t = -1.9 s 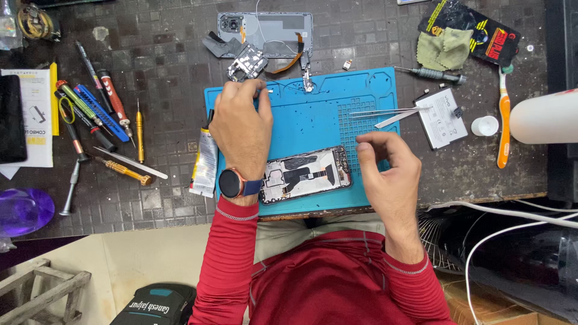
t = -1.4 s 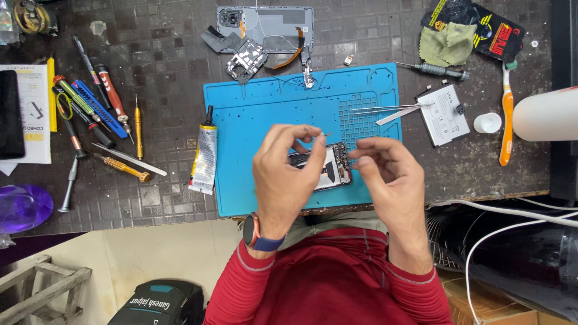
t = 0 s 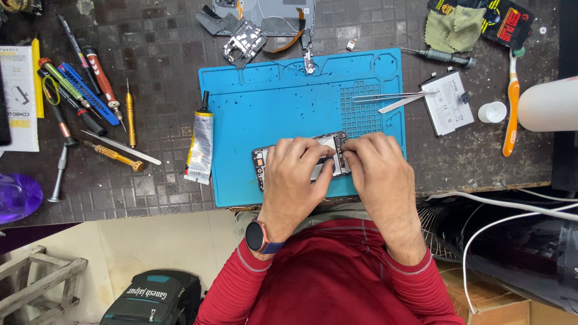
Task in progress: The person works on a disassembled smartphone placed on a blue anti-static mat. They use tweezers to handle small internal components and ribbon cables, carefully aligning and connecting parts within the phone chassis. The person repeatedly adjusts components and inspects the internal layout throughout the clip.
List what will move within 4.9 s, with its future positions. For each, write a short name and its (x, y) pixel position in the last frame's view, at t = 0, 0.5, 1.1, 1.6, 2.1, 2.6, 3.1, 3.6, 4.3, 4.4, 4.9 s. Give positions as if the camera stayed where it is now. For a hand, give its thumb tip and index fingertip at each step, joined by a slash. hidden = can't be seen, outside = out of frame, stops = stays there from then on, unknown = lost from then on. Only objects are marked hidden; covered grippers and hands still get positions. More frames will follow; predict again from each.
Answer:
open smartphone chassis: (301, 160) (301, 159) (301, 160) (301, 159) (302, 160) (308, 158) (318, 154) (333, 146) (335, 159) (335, 161) (335, 165)
left hand: (329, 162)/(328, 151) (335, 165)/(334, 153) (335, 166)/(333, 154) (337, 167)/(335, 152) (330, 160)/(328, 145) (333, 150)/(332, 121) (314, 132)/(310, 123) (316, 135)/(313, 107) (310, 163)/(310, 132) (308, 160)/(312, 137) (290, 153)/(307, 141)
right hand: (347, 154)/(349, 148) (349, 152)/(351, 145) (348, 152)/(351, 147) (352, 150)/(350, 142) (344, 157)/(346, 148) (364, 150)/(370, 145) (364, 148)/(363, 136) (346, 136)/(351, 125) (316, 145)/(317, 138) (312, 151)/(312, 143) (309, 156)/(310, 148)

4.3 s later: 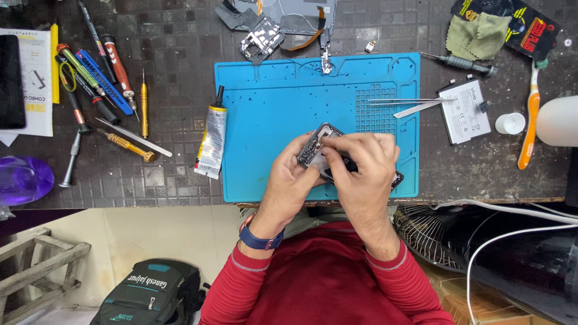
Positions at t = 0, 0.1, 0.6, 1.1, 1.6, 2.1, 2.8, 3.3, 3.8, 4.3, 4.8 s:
metal tweezers: (408, 101) (408, 101) (408, 101) (408, 101) (408, 101) (408, 101) (408, 101) (401, 101) (459, 89) (393, 142) (360, 133)
left hand: (319, 165)/(320, 134) (318, 162)/(322, 139) (300, 154)/(318, 143) (308, 154)/(322, 143) (309, 154)/(321, 142) (310, 154)/(321, 142) (312, 152)/(322, 141) (309, 151)/(320, 140) (301, 164)/(308, 145) (312, 173)/(288, 150) (303, 172)/(291, 151)
right hand: (327, 147)/(328, 141) (322, 153)/(323, 146) (319, 158)/(321, 151) (319, 158)/(320, 151) (321, 158)/(322, 150) (326, 160)/(324, 148) (325, 158)/(328, 145) (398, 113)/(405, 100) (458, 104)/(465, 97) (364, 166)/(390, 109) (343, 142)/(341, 130)

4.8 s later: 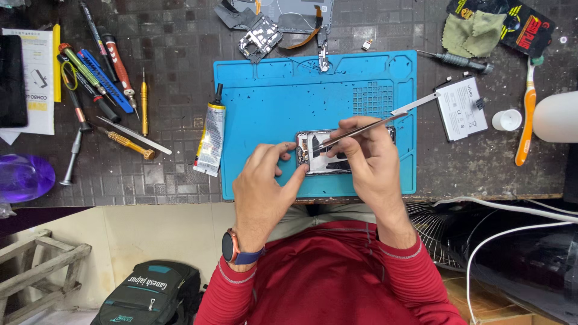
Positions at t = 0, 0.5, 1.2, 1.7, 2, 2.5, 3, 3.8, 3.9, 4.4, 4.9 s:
metal tweezers: (361, 130) (347, 132) (345, 131) (346, 128) (347, 128) (349, 129) (348, 132) (348, 130) (348, 130) (350, 133) (347, 135)
left hand: (305, 169)/(293, 147) (305, 168)/(294, 146) (304, 167)/(294, 145) (303, 159)/(302, 147) (303, 154)/(300, 148) (302, 154)/(301, 148) (301, 153)/(298, 150) (301, 153)/(301, 146) (301, 153)/(301, 146) (301, 162)/(305, 152) (302, 160)/(305, 149)
right hand: (344, 139)/(343, 127) (333, 140)/(335, 131) (332, 137)/(332, 130) (335, 133)/(333, 126) (332, 133)/(333, 128) (332, 135)/(334, 128) (330, 139)/(335, 131) (332, 134)/(334, 129) (332, 133)/(335, 129) (332, 138)/(337, 131) (328, 140)/(333, 134)

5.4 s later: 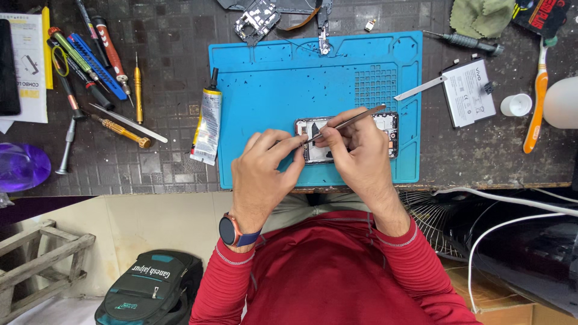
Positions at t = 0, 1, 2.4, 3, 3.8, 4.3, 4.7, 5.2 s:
metal tweezers: (345, 124) (347, 119) (341, 109) (339, 108) (366, 105) (368, 103) (370, 101) (339, 116)
left hand: (300, 151)/(303, 138) (301, 148)/(301, 137) (302, 149)/(302, 135) (301, 149)/(301, 142) (306, 158)/(307, 143) (302, 155)/(302, 137) (306, 162)/(307, 138) (293, 159)/(301, 136)
right hand: (327, 129)/(333, 123) (329, 123)/(335, 116) (325, 118)/(328, 112) (324, 118)/(327, 114) (348, 109)/(351, 103) (351, 105)/(355, 97) (357, 103)/(356, 98) (337, 126)/(341, 112)

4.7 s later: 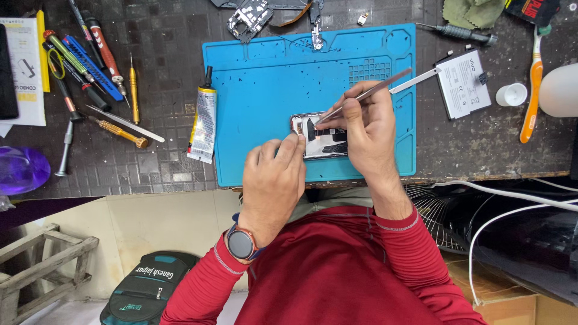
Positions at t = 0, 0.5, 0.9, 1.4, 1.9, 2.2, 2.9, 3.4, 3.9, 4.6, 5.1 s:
open smartphone chassis: (341, 134) (339, 136) (342, 131) (339, 119) (299, 139) (296, 143) stops
metal tweezers: (363, 96) (332, 112) (335, 93) (369, 85) (389, 114) (376, 126) hidden hidden (394, 74) (410, 62) (399, 68)
left hand: (301, 158)/(301, 134) (287, 156)/(295, 132) (291, 147)/(268, 122) (316, 133)/(307, 117) (287, 125)/(304, 108) (298, 124)/(305, 117) (297, 125)/(303, 114) (295, 126)/(301, 117) stops
right hand: (349, 97)/(349, 93) (330, 121)/(334, 107) (336, 108)/(346, 101) (364, 104)/(367, 109) (369, 130)/(386, 124) (368, 136)/(372, 125) (360, 167)/(338, 140) (354, 163)/(336, 141) (397, 108)/(403, 74) (408, 95)/(418, 63) (402, 96)/(407, 67)

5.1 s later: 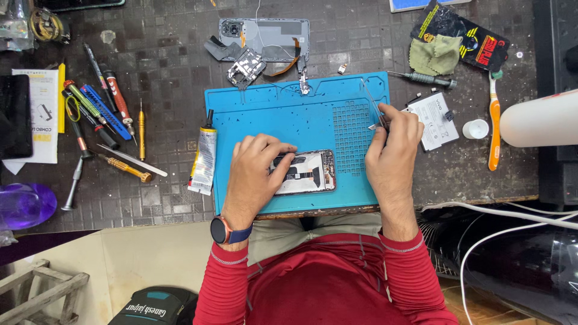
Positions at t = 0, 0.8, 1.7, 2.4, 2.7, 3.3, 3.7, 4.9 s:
metal tweezers: (376, 108) (370, 108) (387, 108) (400, 101) stops
right hand: (380, 130)/(381, 108) (382, 131)/(380, 108) (399, 131)/(400, 127) (386, 130)/(390, 124) (381, 132)/(385, 126) (380, 132)/(383, 126) (379, 132)/(383, 126) (342, 74)/(349, 67)

